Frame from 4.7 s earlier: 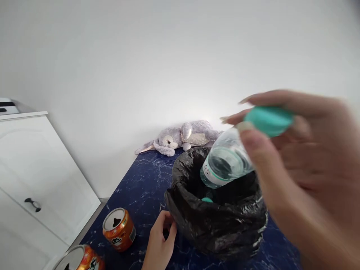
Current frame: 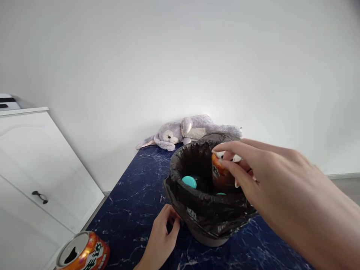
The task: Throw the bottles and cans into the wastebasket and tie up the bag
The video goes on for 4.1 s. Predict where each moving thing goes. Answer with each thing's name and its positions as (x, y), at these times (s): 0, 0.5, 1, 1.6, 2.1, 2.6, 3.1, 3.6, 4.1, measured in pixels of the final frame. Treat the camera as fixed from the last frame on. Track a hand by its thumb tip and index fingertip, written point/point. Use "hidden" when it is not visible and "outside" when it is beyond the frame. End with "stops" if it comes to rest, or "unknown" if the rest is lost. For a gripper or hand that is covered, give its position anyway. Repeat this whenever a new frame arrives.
orange soda can: (224, 170) (217, 175) (210, 180) stops
orange soda can: (84, 254) (84, 254) (84, 254) (80, 265) (90, 255) (182, 135) (194, 171) stops
black trash bag liner: (208, 195) (208, 195) (208, 195) (208, 195) (208, 195) (208, 195) (208, 195) (208, 195) (221, 193)
right hand: (226, 161)/(215, 163) (204, 174)/(199, 183) outside outside outside (199, 159)/(189, 161) (212, 156)/(216, 174) (253, 139)/(240, 144) (236, 138)/(224, 142)

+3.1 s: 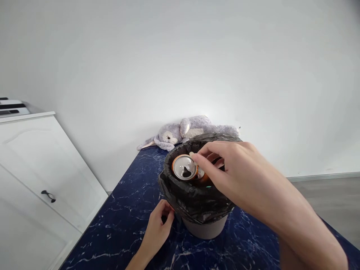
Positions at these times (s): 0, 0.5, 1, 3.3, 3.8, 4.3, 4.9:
orange soda can: (184, 169) (186, 168) (186, 168) (180, 208) hidden hidden hidden
black trash bag liner: (197, 189) (197, 189) (200, 184) (183, 225) (184, 216) (211, 258) (201, 268)
left hand: (175, 208)/(175, 214) (173, 202)/(172, 208) (160, 162)/(172, 161) unknown
right hand: (196, 155)/(200, 171) (231, 140)/(223, 144) (224, 139)/(216, 142) (256, 189)/(223, 164) (242, 127)/(222, 137) (235, 151)/(231, 184) (209, 195)/(218, 224)

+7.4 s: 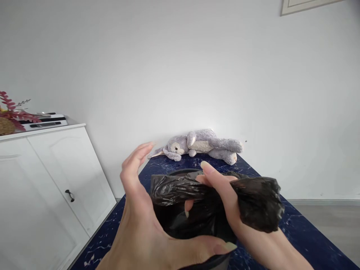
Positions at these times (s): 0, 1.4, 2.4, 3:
black trash bag liner: (197, 210) (194, 216) (187, 220) (191, 226)
right hand: (199, 169)/(188, 199) (221, 183)/(214, 189) (214, 234)/(223, 253) (213, 224)/(229, 234)

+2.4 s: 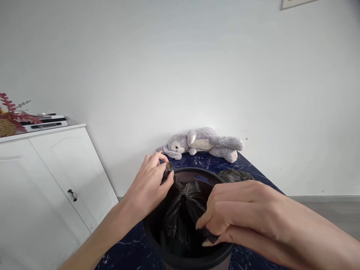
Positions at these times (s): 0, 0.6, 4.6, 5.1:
black trash bag liner: (186, 216) (189, 222) (297, 243) (297, 243)
mauve wastebasket with dark rim: (190, 232) (190, 232) hidden (179, 218)
right hand: (210, 229)/(220, 247) (210, 218)/(225, 228) unknown

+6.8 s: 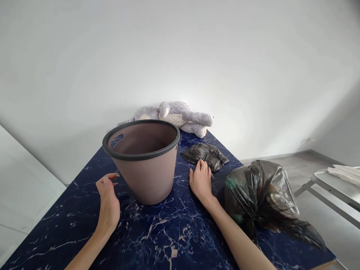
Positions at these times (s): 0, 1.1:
folded black plastic bag: (205, 156) (198, 160)
left hand: (105, 178)/(117, 177) (115, 176)/(122, 182)
right hand: (193, 169)/(197, 161) (188, 170)/(186, 170)

